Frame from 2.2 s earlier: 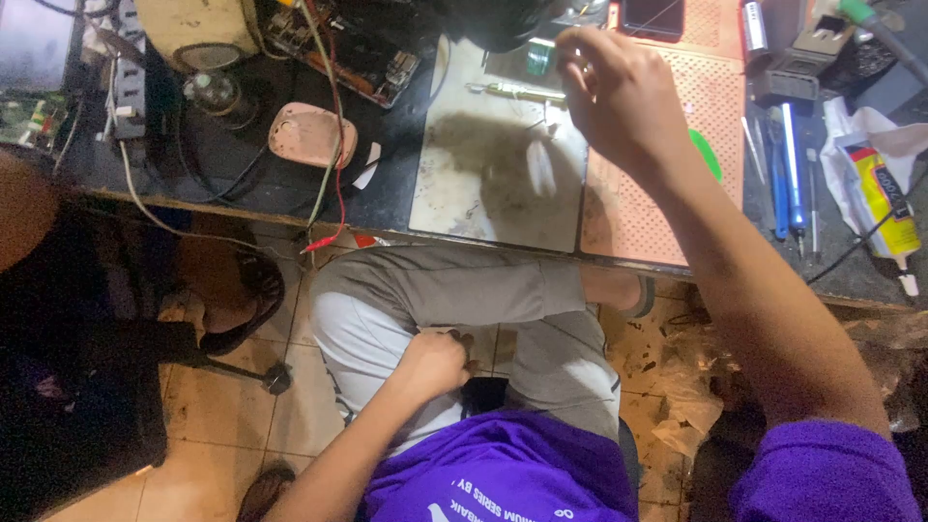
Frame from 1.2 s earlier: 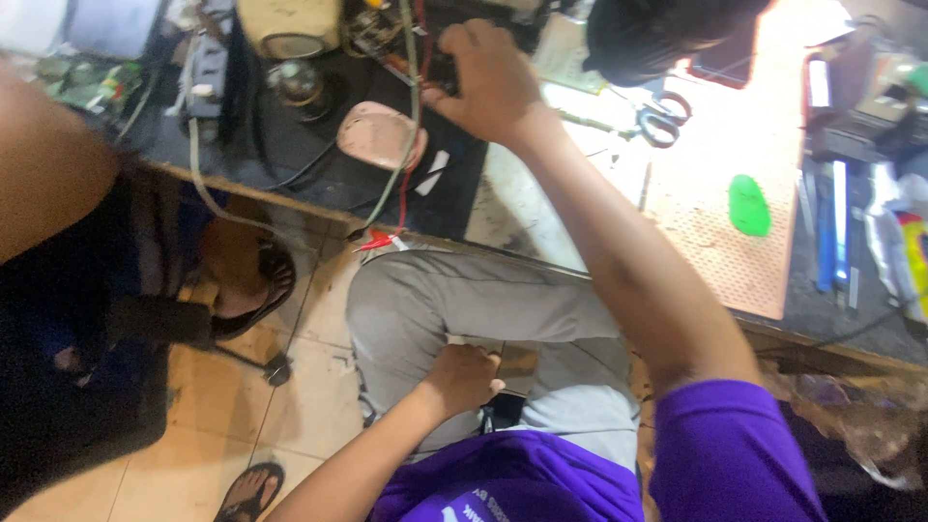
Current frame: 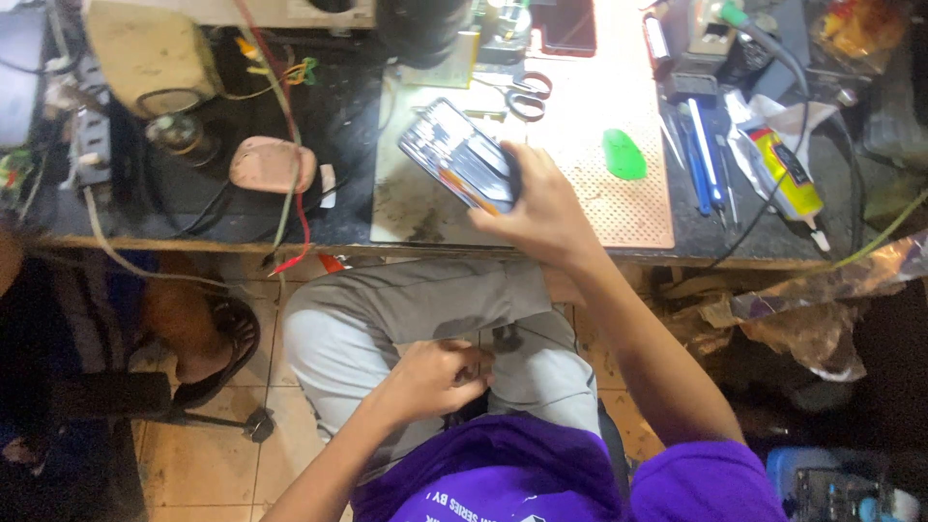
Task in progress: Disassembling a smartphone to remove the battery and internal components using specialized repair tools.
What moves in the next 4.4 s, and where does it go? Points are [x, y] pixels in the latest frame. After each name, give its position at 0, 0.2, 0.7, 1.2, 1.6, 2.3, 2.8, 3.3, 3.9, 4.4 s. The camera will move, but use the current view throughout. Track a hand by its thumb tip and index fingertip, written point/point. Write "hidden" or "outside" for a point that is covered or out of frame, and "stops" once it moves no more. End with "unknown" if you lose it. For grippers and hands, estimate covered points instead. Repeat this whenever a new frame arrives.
opened smartphone: [461, 160] [555, 184] [597, 138] [601, 154] [606, 174] [579, 180] [589, 200] [582, 214] [579, 206] [565, 193]
black phone battery: [478, 173] [572, 201] [613, 151] [615, 171] [615, 189] [588, 194] [588, 220] [578, 237] [578, 221] hidden
left hand: [489, 373]/[478, 366] [482, 271]/[512, 262] [535, 63]/[632, 67] [574, 56]/[648, 70] [578, 72]/[651, 87] [545, 80]/[619, 95] [556, 106]/[623, 120] [569, 123]/[621, 137] [555, 114]/[625, 121] [541, 123]/[602, 131]
right hand: [466, 217]/[500, 145] [546, 250]/[584, 167] [605, 184]/[643, 129] [669, 260]/[651, 251] [657, 163]/[662, 139] [715, 156]/[714, 122] [596, 187]/[618, 166] [594, 199]/[605, 175] [592, 195]/[601, 180] [564, 210]/[557, 192]

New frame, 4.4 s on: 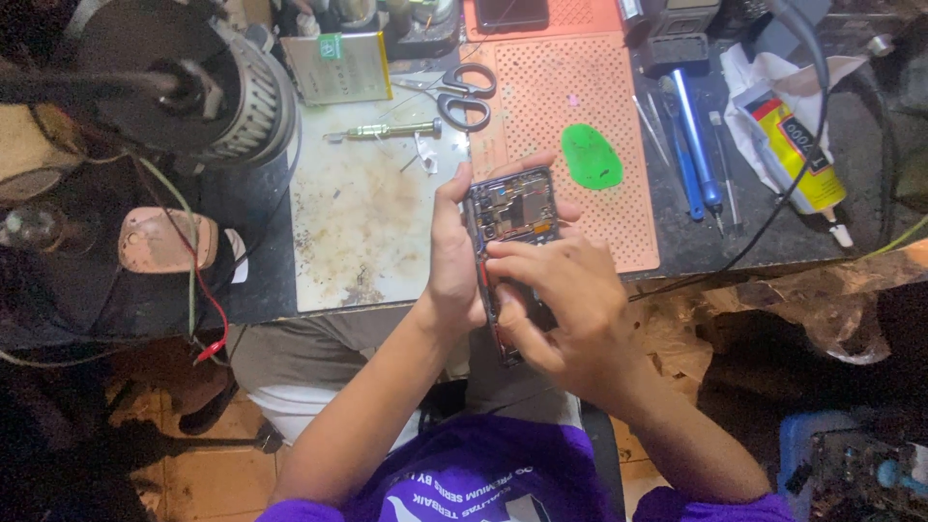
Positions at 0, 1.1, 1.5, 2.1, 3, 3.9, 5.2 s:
opened smartphone: [513, 239] [461, 256] [467, 265] [465, 268] stops
left hand: [466, 165]/[550, 159] [380, 182]/[464, 158] [384, 181]/[476, 163] [394, 180]/[488, 171] [393, 181]/[489, 175] [396, 181]/[490, 172] [404, 186]/[489, 176]
right hand: [501, 290]/[489, 270] [444, 139]/[446, 112] [599, 185]/[588, 175] [593, 195]/[585, 195] [597, 195]/[585, 191] [601, 193]/[626, 170] [489, 232]/[482, 212]

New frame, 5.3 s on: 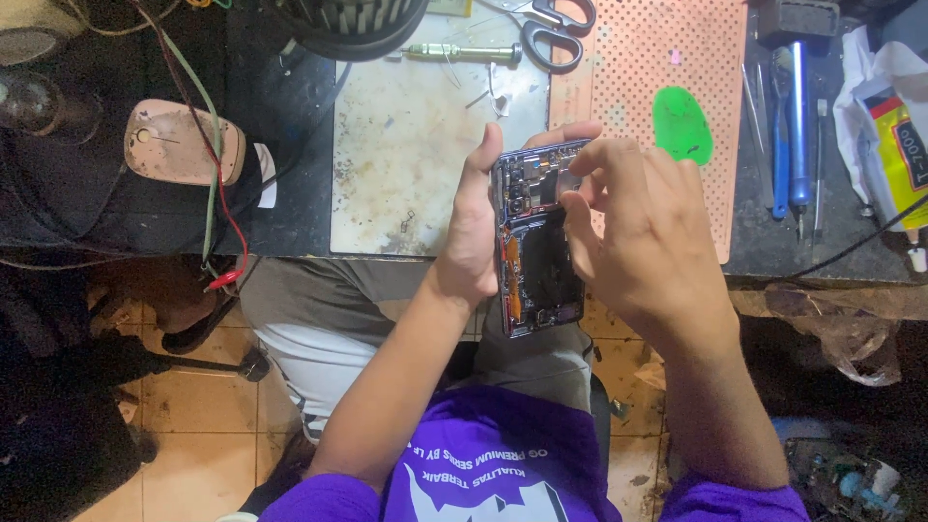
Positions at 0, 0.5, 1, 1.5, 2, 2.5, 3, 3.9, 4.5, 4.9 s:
opened smartphone: [539, 236] [541, 236] [543, 233] [540, 231] [536, 217] [540, 233] [543, 237] [530, 233] [541, 234] [540, 230]
black phone battery: [541, 264] [544, 263] [543, 262] [535, 263] [525, 262] [530, 273] [538, 268] [525, 281] [532, 269] [525, 270]
right hand: [574, 197]/[581, 175] [573, 192]/[589, 177] [594, 209]/[595, 192] [574, 216]/[571, 197] [554, 221]/[557, 207] [551, 216]/[565, 208] [559, 211]/[579, 199] [532, 241]/[541, 221] [562, 238]/[556, 215] [560, 244]/[537, 213]

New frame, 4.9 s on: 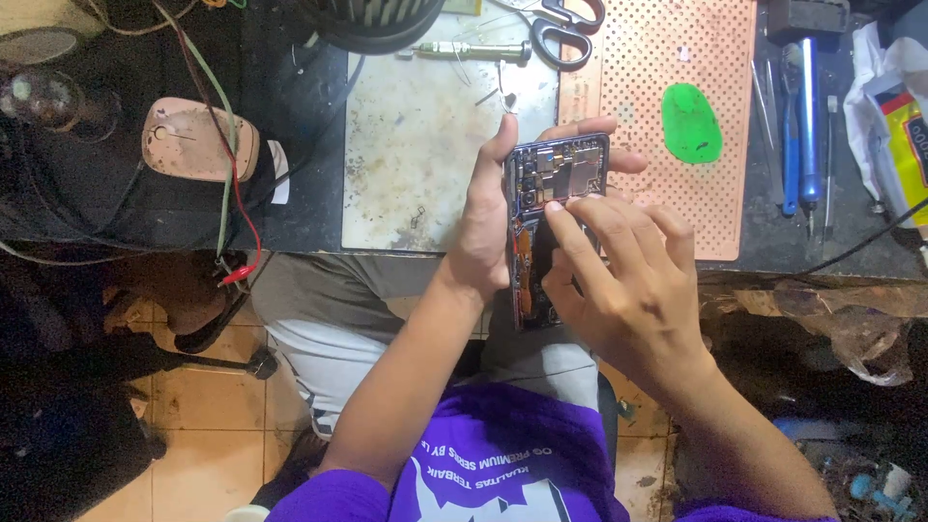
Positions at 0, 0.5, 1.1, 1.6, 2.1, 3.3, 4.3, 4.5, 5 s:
opened smartphone: [551, 225] [557, 233] [547, 224] [552, 203] [556, 167] [550, 210] [537, 195] stops
black phone battery: [536, 264] [558, 261] [550, 253] [554, 232] hidden [559, 242] [545, 217] stops
left hand: [510, 118]/[609, 131] [501, 115]/[616, 131] [488, 149]/[576, 120] [489, 131]/[573, 87] [504, 135]/[570, 96] [547, 181]/[566, 90] [493, 113]/[547, 82] stops
right hand: [571, 239]/[548, 208] [558, 384]/[549, 370] [585, 300]/[642, 302] [560, 275]/[648, 181] [538, 196]/[554, 214] [608, 203]/[598, 189] [571, 280]/[573, 272] [571, 280]/[575, 276] [583, 286]/[598, 313]

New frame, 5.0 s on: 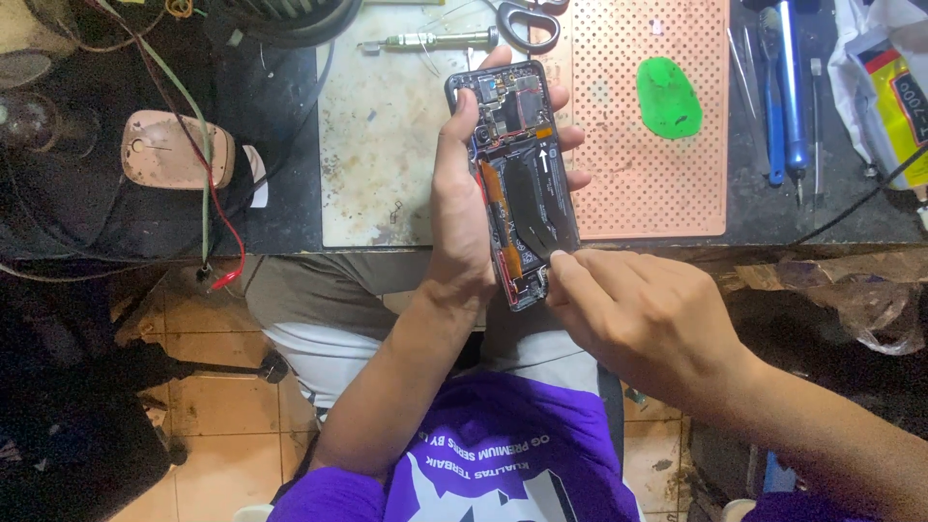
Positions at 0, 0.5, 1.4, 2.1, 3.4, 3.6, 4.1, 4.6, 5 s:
opened smartphone: [515, 183] [513, 185] [508, 188] [507, 190] [563, 221] [564, 225] [535, 214] [432, 175] [436, 175]
black phone battery: [526, 204] [524, 210] [519, 211] [518, 215] [575, 265] [576, 268] [683, 82] [655, 127] [637, 135]
left hand: [461, 96]/[512, 58] [458, 97]/[508, 51] [451, 97]/[506, 53] [447, 103]/[503, 57] [559, 182]/[615, 175] [564, 189]/[606, 196] [509, 144]/[569, 102] [375, 100]/[422, 55] [384, 99]/[429, 55]
right hand: [562, 270]/[579, 296] [559, 279]/[560, 274] [564, 282]/[570, 272] [582, 274]/[583, 290] [591, 215]/[574, 199] [589, 222]/[578, 211] [758, 28]/[726, 11] [656, 119]/[675, 84] [625, 133]/[662, 70]

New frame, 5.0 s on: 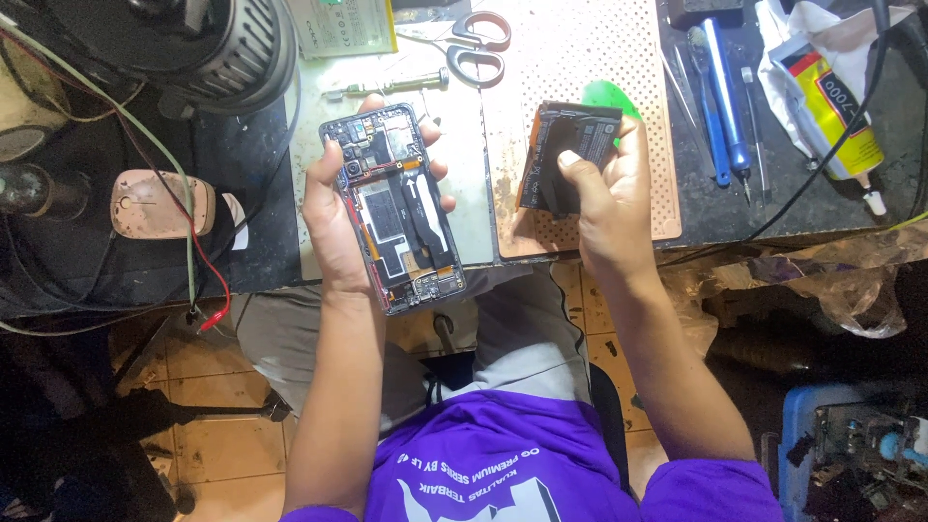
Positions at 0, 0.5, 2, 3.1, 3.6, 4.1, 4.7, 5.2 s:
opened smartphone: [394, 207] [394, 206] [742, 106] [632, 97] [629, 101] [632, 97] [669, 75] [642, 93]
black phone battery: [568, 157] [551, 172] [550, 205] stops
green plastic pry pick: [610, 101] [610, 101] [610, 101] [610, 101] [610, 101] [610, 101] [631, 125] [469, 149]
left hand: [338, 146]/[379, 102] [337, 145]/[379, 101] [615, 118]/[618, 115] unknown
right hand: [565, 155]/[591, 96] [509, 176]/[547, 131] [710, 157]/[771, 71] [598, 137]/[675, 81] [599, 138]/[674, 80] [605, 135]/[679, 79] [656, 108]/[696, 70] [617, 125]/[688, 74]

